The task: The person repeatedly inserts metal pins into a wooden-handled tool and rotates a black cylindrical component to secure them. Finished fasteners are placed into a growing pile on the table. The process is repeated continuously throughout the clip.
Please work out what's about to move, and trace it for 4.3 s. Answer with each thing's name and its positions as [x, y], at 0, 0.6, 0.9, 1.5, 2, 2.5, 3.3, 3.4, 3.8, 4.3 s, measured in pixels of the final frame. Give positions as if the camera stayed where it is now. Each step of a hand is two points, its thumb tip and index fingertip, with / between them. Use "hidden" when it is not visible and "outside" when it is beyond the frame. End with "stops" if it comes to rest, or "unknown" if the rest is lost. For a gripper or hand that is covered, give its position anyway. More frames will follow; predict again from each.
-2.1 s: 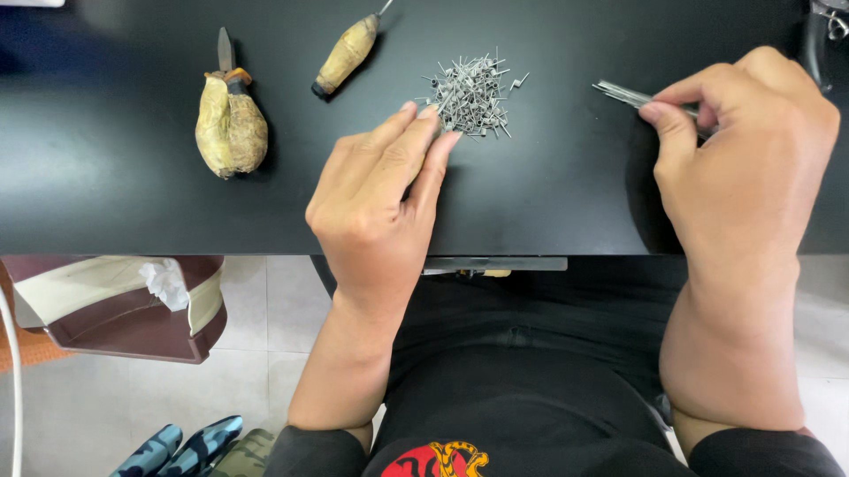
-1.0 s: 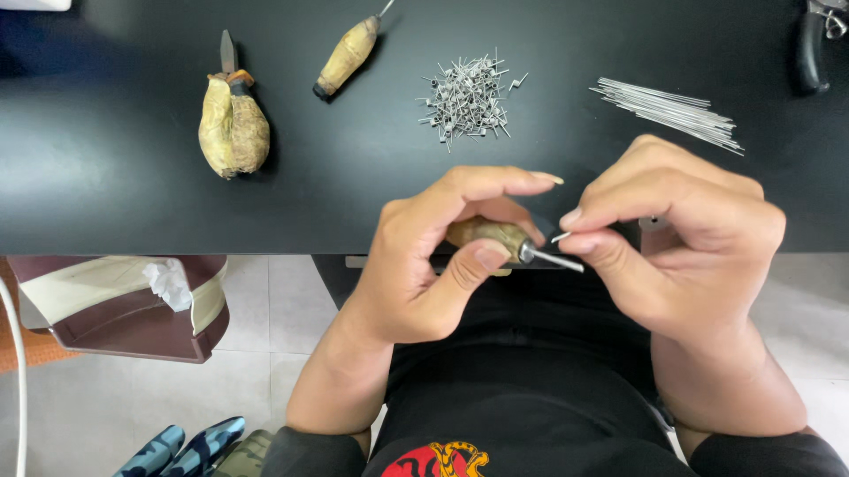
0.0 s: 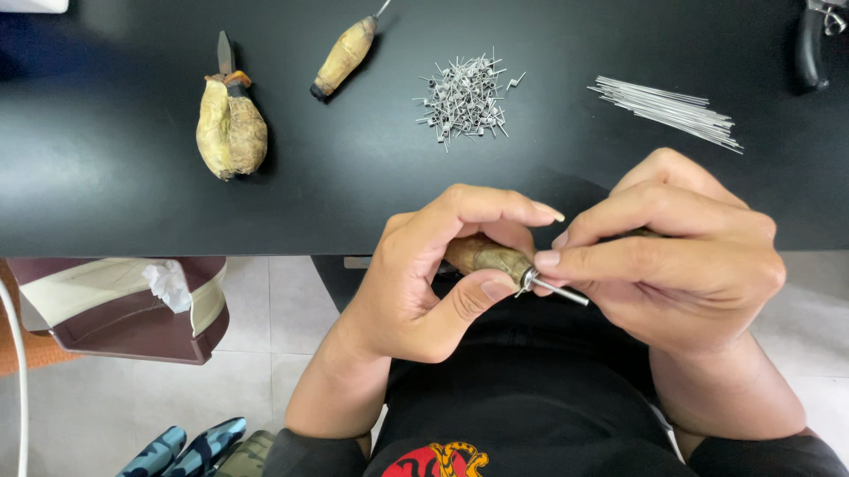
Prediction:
wooden-handled tool with metal rod: [501, 264] [487, 228] [484, 233] [496, 247] [490, 239] [493, 238] [498, 224] [500, 226] [501, 219] [464, 189]
black cylindrical winding tool: hidden [594, 208] [586, 224] [555, 237] [561, 223] [561, 222] [557, 210] [565, 216] [560, 208] [606, 160]
thin metal pin: [536, 266] [515, 175] [520, 190] [526, 279] [522, 252] [525, 246] [523, 203] [530, 227] [532, 207] [497, 173]
left hand: [511, 273]/[541, 215] [488, 220]/[519, 195] [491, 227]/[515, 207] [500, 259]/[517, 217] [495, 211]/[536, 203] [493, 210]/[537, 202] [496, 213]/[501, 209] [484, 200]/[539, 186] [501, 203]/[486, 244] [480, 184]/[459, 166]
right hand: [545, 240]/[542, 266] [584, 199]/[595, 213] [593, 218]/[597, 226] [541, 227]/[566, 232] [524, 262]/[570, 181] [577, 243]/[551, 192] [583, 215]/[573, 209] [590, 176]/[596, 261] [577, 199]/[570, 239] [603, 177]/[578, 156]

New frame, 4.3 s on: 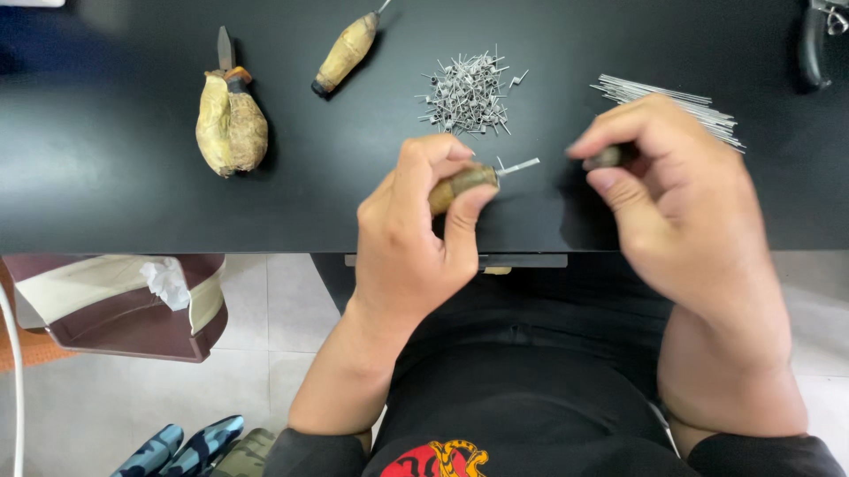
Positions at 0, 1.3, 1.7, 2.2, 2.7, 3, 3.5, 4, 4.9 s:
wooden-handled tool with metal rod: [467, 186] [496, 248] [495, 265] [500, 257] [484, 219] [485, 221] [499, 242] [490, 235] [495, 232]
black cylindrical winding tool: [609, 158] [642, 240] [622, 231] [601, 221] [583, 212] [579, 207] [555, 232] [556, 222] [563, 217]
thin metal pin: [501, 170] [421, 51] stops
thin metal pin: hidden [552, 259] [535, 277] [540, 255] [513, 169] [512, 177] [531, 289] [519, 259] [526, 238]
left hand: [484, 181]/[462, 162] [501, 249]/[543, 191] [505, 271]/[547, 210] [509, 271]/[545, 223] [482, 211]/[512, 185] [486, 213]/[511, 193] [502, 238]/[510, 222] [487, 204]/[532, 199] [489, 205]/[543, 194]
right hand: [606, 175]/[581, 154] [563, 239]/[567, 247] [559, 227]/[539, 273] [561, 228]/[561, 250] [563, 205]/[558, 190] [590, 183]/[563, 208] [570, 214]/[568, 227] [560, 205]/[579, 211] [593, 186]/[586, 261]

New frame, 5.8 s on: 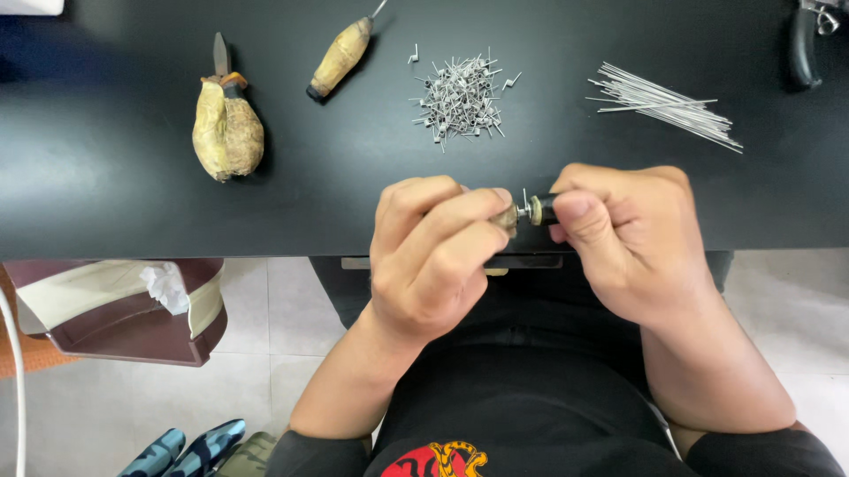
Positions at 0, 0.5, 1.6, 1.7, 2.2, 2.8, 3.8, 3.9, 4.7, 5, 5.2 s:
wooden-handled tool with metal rod: [499, 219] [454, 171] [480, 231] [487, 244] [492, 272] [480, 233] [504, 245] [502, 245] [504, 230] [488, 233] [494, 226]
black cylindrical winding tool: [549, 209] [684, 122] [689, 194] [672, 219] [648, 204] [620, 187] [548, 236] [556, 234] [554, 223] [545, 213] [548, 216]
thin metal pin: [524, 207] [483, 153] hidden hidden hidden hidden hidden hidden hidden hidden hidden
thin metal pin: hidden hidden [592, 195] [580, 235] [528, 284] [525, 174] [528, 290] [532, 285] [517, 198] [512, 241] [514, 195]
left hand: [491, 208]/[496, 233] [470, 173]/[463, 145] [483, 228]/[514, 176] [492, 249]/[527, 186] [501, 276]/[539, 209] [483, 222]/[519, 200] [511, 250]/[526, 209] [516, 254]/[524, 212] [495, 226]/[499, 226] [478, 197]/[522, 192] [486, 219]/[493, 220]
right hand: [569, 194]/[566, 244] [646, 124]/[652, 112] [601, 177]/[614, 198] [580, 226]/[588, 218] [547, 236]/[537, 278] [600, 213]/[597, 174] [559, 238]/[563, 230] [542, 244]/[573, 233] [579, 231]/[563, 221] [524, 221]/[560, 205] [571, 225]/[554, 206]

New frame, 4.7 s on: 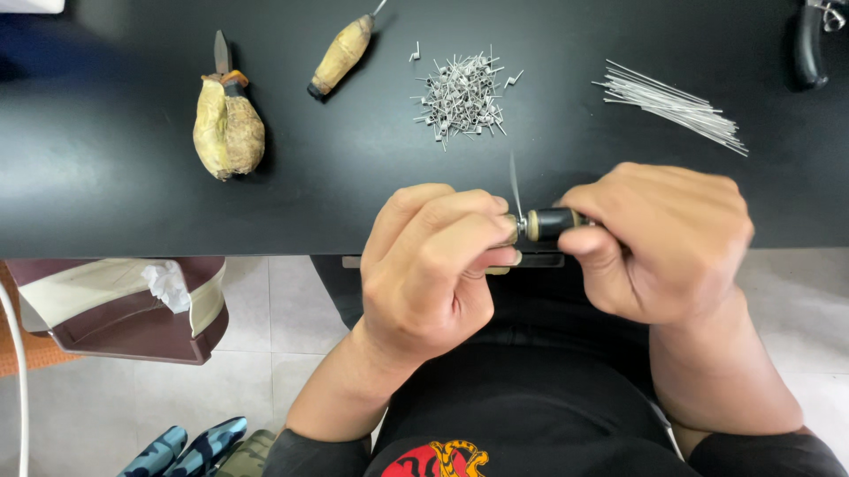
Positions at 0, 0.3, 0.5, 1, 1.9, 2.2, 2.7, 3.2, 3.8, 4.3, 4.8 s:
wooden-handled tool with metal rod: [504, 231] [488, 234] [494, 227] [488, 225] [469, 196] [448, 178] [413, 145] [448, 183] [494, 255] [491, 268] [496, 269]
black cylindrical winding tool: [554, 224] [545, 213] [548, 217] [546, 214] [578, 168] hidden hidden hidden hidden hidden hidden
thin metal pin: [517, 199] [512, 241] [514, 196] [514, 204] [504, 182] hidden hidden hidden hidden hidden hidden
thin metal pin: hidden hidden hidden hidden hidden hidden hidden hidden [537, 245] [529, 277] [534, 262]
left hand: [495, 227]/[499, 227] [477, 198]/[522, 192] [485, 220]/[493, 221] [479, 217]/[487, 219] [482, 195]/[468, 167] [445, 127]/[424, 115] [418, 145]/[420, 105] [454, 187]/[474, 140] [503, 256]/[540, 199] [503, 274]/[545, 215] [502, 283]/[540, 239]
right hand: [579, 232]/[563, 221] [525, 222]/[561, 205] [571, 226]/[554, 207] [561, 227]/[548, 201] [577, 174]/[542, 144] [614, 128]/[665, 72] [642, 97]/[669, 91] [663, 90]/[673, 92] [542, 242]/[547, 235] [547, 235]/[533, 270] [562, 232]/[567, 248]

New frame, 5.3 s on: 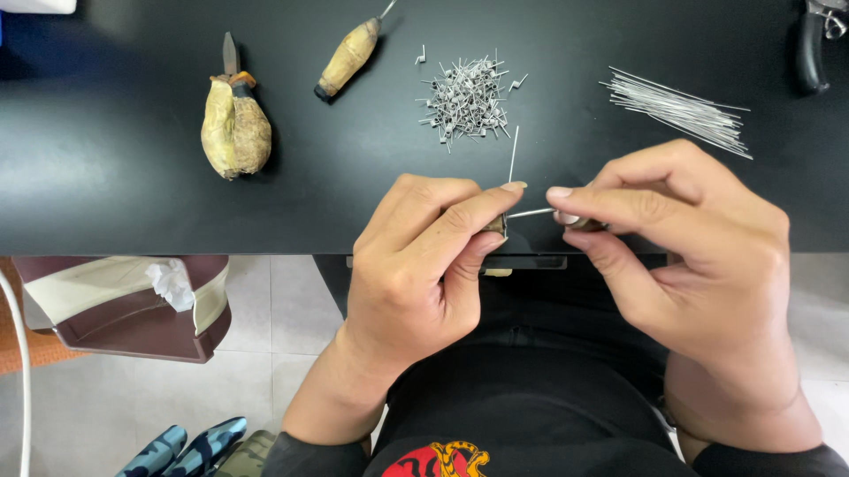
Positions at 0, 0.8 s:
wooden-handled tool with metal rod: [488, 227] [505, 239]
black cylindrical winding tool: [581, 219] [556, 229]
thin metal pin: [512, 167] [543, 267]
left hand: [488, 221]/[515, 190] [503, 246]/[503, 229]

